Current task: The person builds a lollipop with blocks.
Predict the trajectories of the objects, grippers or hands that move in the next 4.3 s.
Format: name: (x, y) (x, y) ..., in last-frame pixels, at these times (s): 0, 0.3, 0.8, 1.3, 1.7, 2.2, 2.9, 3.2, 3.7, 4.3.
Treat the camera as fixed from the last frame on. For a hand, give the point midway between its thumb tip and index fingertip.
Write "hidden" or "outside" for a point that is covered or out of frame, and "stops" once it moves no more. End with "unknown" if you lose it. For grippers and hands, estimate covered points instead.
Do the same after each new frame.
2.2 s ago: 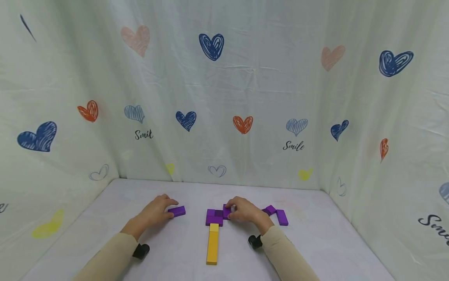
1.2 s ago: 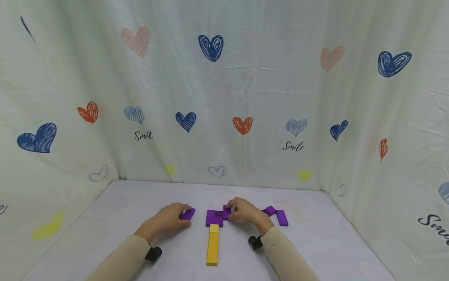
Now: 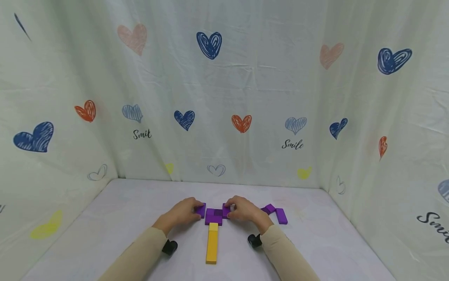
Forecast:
small dark purple square block: (265, 210) (265, 210) (265, 210) (265, 210) (265, 210) (264, 210) (264, 210) (265, 211) (257, 208) (250, 205)
right hand: (223, 214) (223, 214) (223, 214) (223, 213) (223, 210) (236, 209) (259, 215) (261, 216) (254, 213) (246, 209)

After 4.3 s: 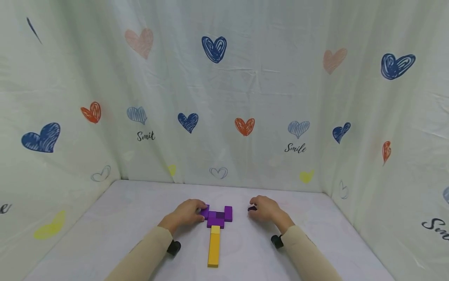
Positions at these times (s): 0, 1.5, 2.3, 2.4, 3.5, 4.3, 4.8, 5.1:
small dark purple square block: (253, 208) (228, 200) (213, 207) stops
right hand: (248, 212) (225, 203) (209, 208) (209, 208) (213, 208) (247, 209) (263, 209) (268, 210)

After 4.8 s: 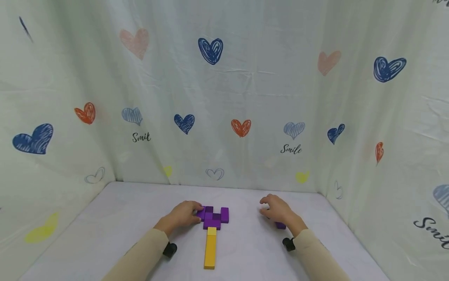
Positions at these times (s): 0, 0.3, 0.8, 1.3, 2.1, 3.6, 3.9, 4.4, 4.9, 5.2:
small purple square block: (269, 213) (269, 213) (267, 212) (263, 211) (254, 212) (220, 206) (217, 207) stops
right hand: (259, 210) (264, 211) (265, 214) (260, 215) (251, 215) (216, 209) (213, 210) (212, 212) (218, 211) (222, 217)

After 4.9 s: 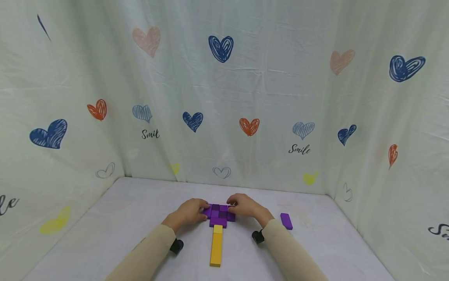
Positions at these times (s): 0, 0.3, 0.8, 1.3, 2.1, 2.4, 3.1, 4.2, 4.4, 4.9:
purple rectangular block: (286, 221) (286, 221) (286, 221) (286, 221) (286, 221) (287, 221) (285, 219) (267, 212) (261, 210) (242, 203)
right hand: (225, 210) (229, 216) (228, 216) (238, 213) (273, 220) (278, 223) (278, 222) (265, 215) (258, 212) (240, 205)

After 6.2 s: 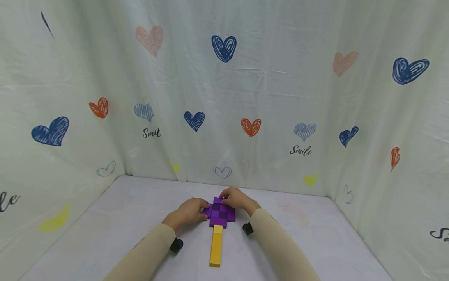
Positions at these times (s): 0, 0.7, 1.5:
right hand: (218, 202) (218, 203) (228, 200)

